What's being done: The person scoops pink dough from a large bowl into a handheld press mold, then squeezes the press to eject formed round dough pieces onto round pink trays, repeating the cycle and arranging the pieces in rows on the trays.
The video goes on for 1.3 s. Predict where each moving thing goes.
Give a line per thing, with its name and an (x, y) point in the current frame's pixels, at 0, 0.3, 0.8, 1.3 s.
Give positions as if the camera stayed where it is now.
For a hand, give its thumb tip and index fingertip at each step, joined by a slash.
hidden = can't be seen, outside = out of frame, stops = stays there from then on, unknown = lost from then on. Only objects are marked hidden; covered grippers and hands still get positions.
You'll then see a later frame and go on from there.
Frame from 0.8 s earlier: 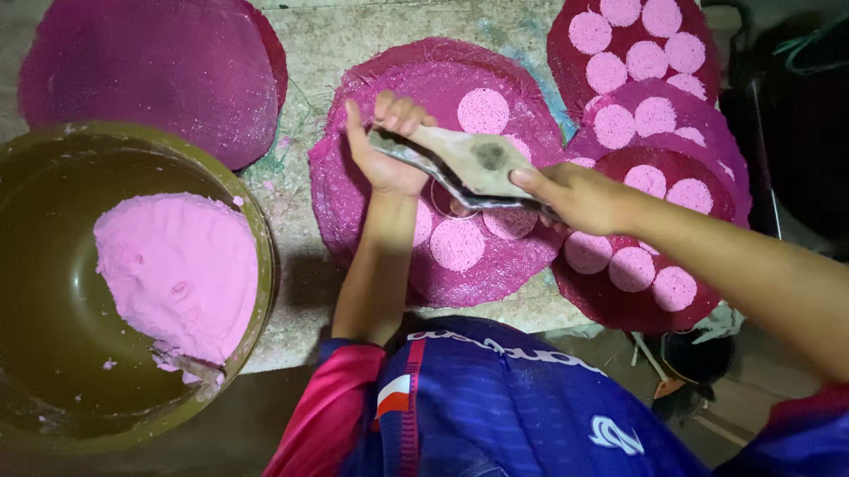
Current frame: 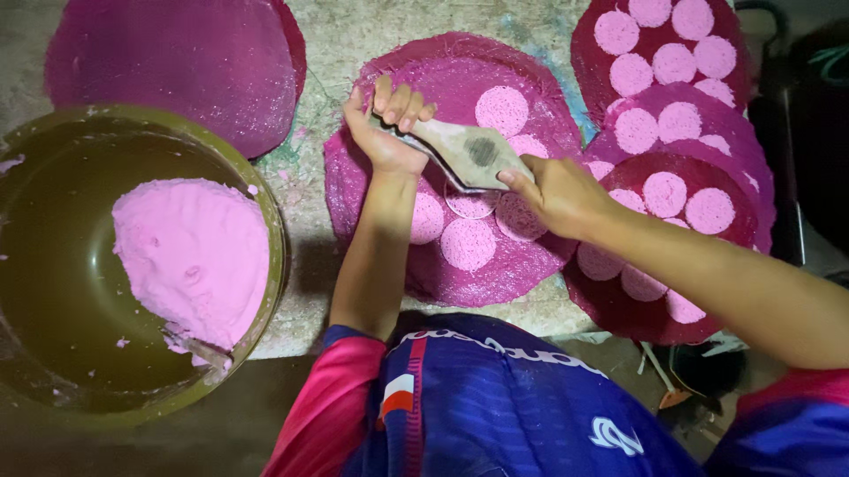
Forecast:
metal handheld dough press: (468, 155) (484, 165) (479, 140) (508, 124)
left hand: (349, 71)/(375, 98) (381, 97)/(397, 115) (371, 68)/(393, 85) (432, 158)/(429, 137)
right hand: (502, 173)/(518, 180) (521, 177)/(540, 199) (515, 151)/(530, 162) (540, 150)/(533, 154)

